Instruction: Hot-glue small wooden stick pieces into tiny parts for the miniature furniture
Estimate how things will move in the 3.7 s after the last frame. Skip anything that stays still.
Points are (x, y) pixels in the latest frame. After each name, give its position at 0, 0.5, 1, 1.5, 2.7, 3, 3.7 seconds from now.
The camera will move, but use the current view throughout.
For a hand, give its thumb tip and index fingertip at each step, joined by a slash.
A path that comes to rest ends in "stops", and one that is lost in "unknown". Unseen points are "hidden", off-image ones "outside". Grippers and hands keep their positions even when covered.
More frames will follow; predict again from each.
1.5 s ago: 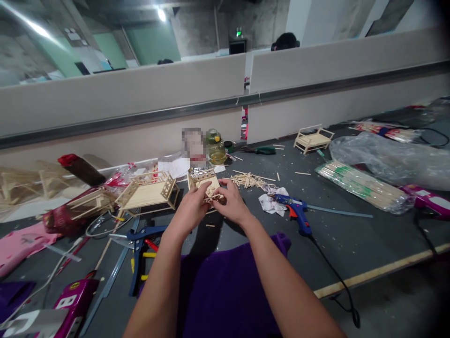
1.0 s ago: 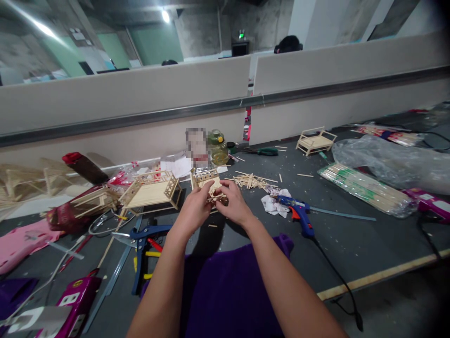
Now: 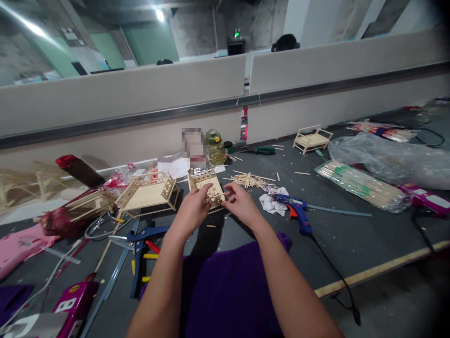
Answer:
right hand: (226, 203)/(223, 190) (229, 203)/(228, 201) (213, 207)/(214, 211) (214, 206)/(213, 210) (217, 210)/(217, 212) (217, 210)/(216, 211) (216, 206)/(217, 208)

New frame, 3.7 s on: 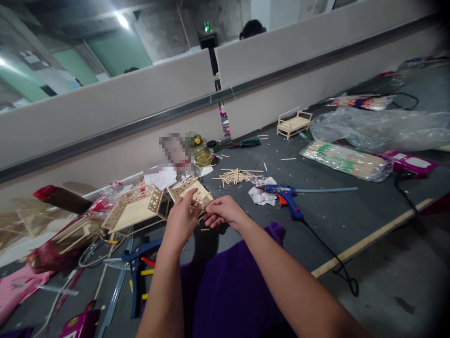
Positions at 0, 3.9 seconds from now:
small wooden miniature bench with lattice rails: (192, 195) (189, 208)
right hand: (205, 210)/(205, 212) (188, 184)/(193, 186)

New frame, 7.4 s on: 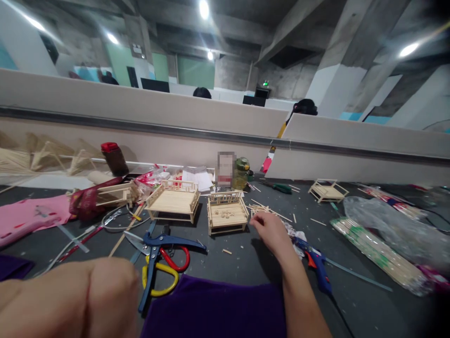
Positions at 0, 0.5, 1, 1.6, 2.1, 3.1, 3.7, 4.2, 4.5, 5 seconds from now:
short wooden stick piece: (227, 252) (227, 252) (233, 242) (239, 230) (241, 234) (246, 242) (240, 238) (241, 241) stops
right hand: (253, 221)/(250, 225) (246, 243)/(243, 246) (250, 239)/(246, 241) (246, 229)/(242, 231) (245, 234)/(241, 235) (326, 265)/(332, 271) (294, 225)/(293, 230) (274, 208)/(266, 208) (274, 210)/(271, 212) (267, 207)/(264, 209)

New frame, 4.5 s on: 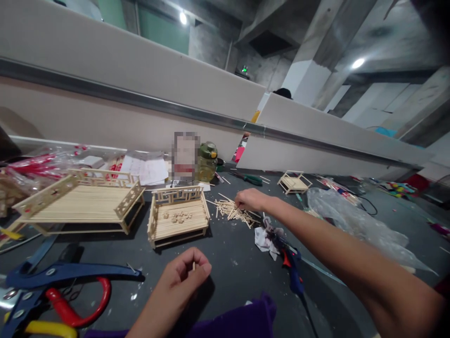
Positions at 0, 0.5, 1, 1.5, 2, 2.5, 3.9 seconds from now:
left hand: (214, 260)/(205, 273) (216, 257)/(207, 272) (215, 261)/(207, 274) (215, 261)/(207, 274) (214, 263)/(206, 274) (211, 262)/(206, 274) (183, 260)/(194, 254)
right hand: (242, 207)/(239, 209) (234, 204)/(231, 206) (236, 211)/(229, 209) (239, 206)/(229, 207) (242, 206)/(235, 208) (238, 203)/(234, 205) (233, 205)/(231, 207)

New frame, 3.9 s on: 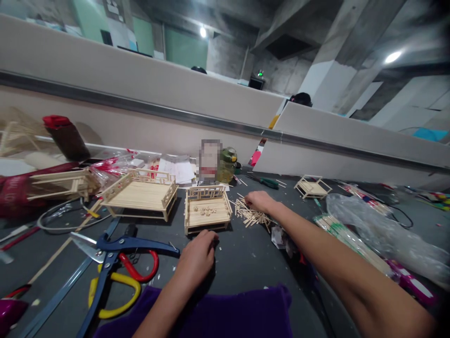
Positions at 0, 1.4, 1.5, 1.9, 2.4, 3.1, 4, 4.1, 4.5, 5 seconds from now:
short wooden stick piece: hidden (217, 249) (218, 244) (215, 233) (209, 230) (206, 233) (218, 240) stops
left hand: (211, 245)/(219, 242) (218, 241)/(218, 247) (219, 238)/(218, 241) (216, 230)/(214, 230) (210, 226)/(208, 226) (208, 224)/(209, 229) (220, 231)/(218, 237) stops
right hand: (251, 203)/(248, 206) (225, 254)/(221, 256) (224, 256)/(219, 256) (223, 256)/(216, 254) (253, 213)/(250, 218) (227, 227)/(226, 228) (252, 216)/(249, 218) (252, 217)/(250, 219) (253, 213)/(250, 215) (242, 210)/(240, 214)

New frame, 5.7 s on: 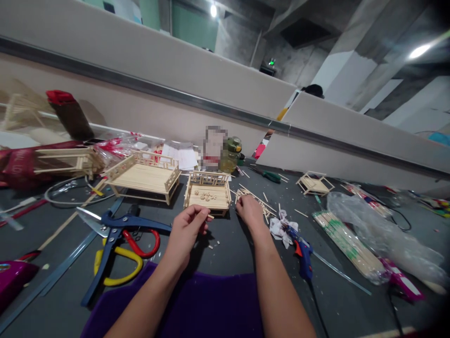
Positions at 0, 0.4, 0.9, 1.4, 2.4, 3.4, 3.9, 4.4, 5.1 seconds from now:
right hand: (241, 202)/(240, 205) (227, 233)/(221, 233) (220, 241)/(215, 243) (218, 243)/(219, 247) (219, 242)/(218, 245) (212, 264)/(212, 270) (263, 227)/(259, 224) (256, 239)/(255, 244) (263, 198)/(259, 198)

